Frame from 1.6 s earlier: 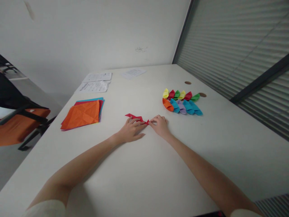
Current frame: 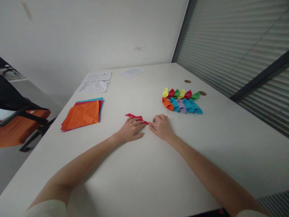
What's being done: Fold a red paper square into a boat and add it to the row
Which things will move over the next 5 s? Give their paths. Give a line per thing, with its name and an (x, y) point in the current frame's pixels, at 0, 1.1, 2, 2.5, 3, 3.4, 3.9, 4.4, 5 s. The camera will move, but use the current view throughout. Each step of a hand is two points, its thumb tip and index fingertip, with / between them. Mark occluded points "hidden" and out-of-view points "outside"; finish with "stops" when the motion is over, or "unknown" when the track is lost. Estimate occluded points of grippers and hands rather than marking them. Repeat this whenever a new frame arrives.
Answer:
red folded paper: (139, 119) (140, 129) (144, 124) (143, 125) (144, 125) (144, 126) (140, 127) (141, 130) (141, 131)
left hand: (143, 134)/(147, 125) (143, 135)/(146, 127) (143, 131)/(145, 130) (142, 130)/(146, 129) (143, 130)/(146, 129) (143, 130)/(145, 128) (145, 129)/(145, 125) (144, 126)/(144, 128) (142, 126)/(143, 128)
right hand: (149, 125)/(149, 125) (151, 119)/(149, 119) (148, 123)/(146, 124) (149, 125)/(147, 127) (148, 126)/(147, 127) (148, 126)/(148, 129) (145, 124)/(144, 125) (144, 124)/(143, 124) (143, 125)/(143, 126)

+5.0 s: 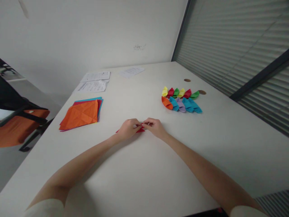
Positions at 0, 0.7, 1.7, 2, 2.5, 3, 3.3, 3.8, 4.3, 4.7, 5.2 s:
red folded paper: (140, 131) (139, 132) (133, 135) (131, 139) (130, 139) (131, 139) stops
right hand: (142, 124)/(142, 125) (142, 125)/(142, 126) (143, 129)/(143, 132) (142, 129)/(144, 131) (140, 128)/(143, 129) (142, 126)/(143, 127) (142, 126)/(143, 127) (141, 127)/(142, 127) (142, 128)/(143, 129) stops

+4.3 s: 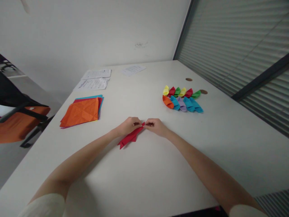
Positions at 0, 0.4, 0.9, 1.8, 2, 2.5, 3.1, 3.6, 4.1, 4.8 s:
red folded paper: (132, 136) (133, 136) (133, 135) (136, 128) (137, 129) (142, 125) (142, 125) (140, 128) (142, 127) (141, 126)
left hand: (141, 126)/(142, 128) (142, 126)/(143, 127) (142, 124)/(143, 121) (140, 124)/(141, 124) (139, 126)/(142, 123) (138, 129)/(142, 129) (138, 129)/(144, 128) (138, 127)/(140, 130) (141, 128)/(142, 129) (140, 130)/(145, 128)
right hand: (143, 126)/(144, 127) (144, 126)/(145, 128) (144, 125)/(145, 128) (147, 121)/(148, 123) (146, 123)/(148, 125) (146, 124)/(148, 126) (146, 125)/(147, 128) (146, 127)/(148, 128) (146, 127)/(148, 128) (150, 129)/(148, 130)

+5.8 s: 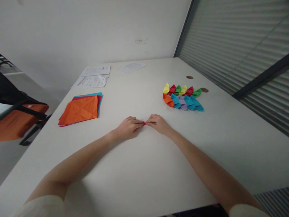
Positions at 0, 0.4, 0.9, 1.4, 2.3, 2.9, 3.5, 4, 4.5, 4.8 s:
red folded paper: (143, 124) (142, 123) (141, 123) (142, 124) (143, 123) hidden hidden (137, 115) (143, 117) (144, 126)
left hand: (139, 127)/(145, 125) (139, 127)/(145, 126) (139, 127)/(143, 127) (140, 128)/(142, 128) (139, 129)/(145, 125) (138, 130)/(145, 126) (138, 129)/(144, 122) (137, 118)/(139, 111) (142, 120)/(142, 118) (144, 117)/(147, 119)
right hand: (145, 123)/(145, 125) (144, 123)/(144, 123) (144, 123)/(144, 123) (145, 123)/(143, 125) (149, 125)/(142, 123) (150, 124)/(144, 126) (151, 123)/(143, 121) (150, 118)/(146, 114) (148, 114)/(150, 107) (147, 116)/(148, 112)

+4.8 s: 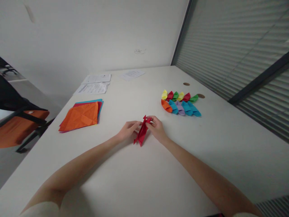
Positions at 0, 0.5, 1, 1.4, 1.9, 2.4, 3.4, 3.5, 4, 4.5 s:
red folded paper: (142, 132) (139, 133) (140, 134) (138, 134) (140, 132) (141, 134) (144, 130) (139, 122) (138, 118) (134, 116)
left hand: (142, 123)/(145, 125) (139, 128)/(142, 123) (140, 129)/(141, 123) (140, 126)/(138, 120) (136, 124)/(136, 114) (139, 123)/(140, 118) (138, 126)/(136, 118) (134, 121)/(131, 116) (132, 118)/(130, 117) (129, 116)/(125, 116)
right hand: (145, 123)/(146, 118) (142, 127)/(144, 116) (143, 126)/(146, 115) (140, 130)/(142, 115) (142, 128)/(143, 114) (141, 129)/(142, 122) (146, 121)/(146, 119) (152, 117)/(151, 116) (148, 119)/(148, 117) (146, 125)/(142, 125)

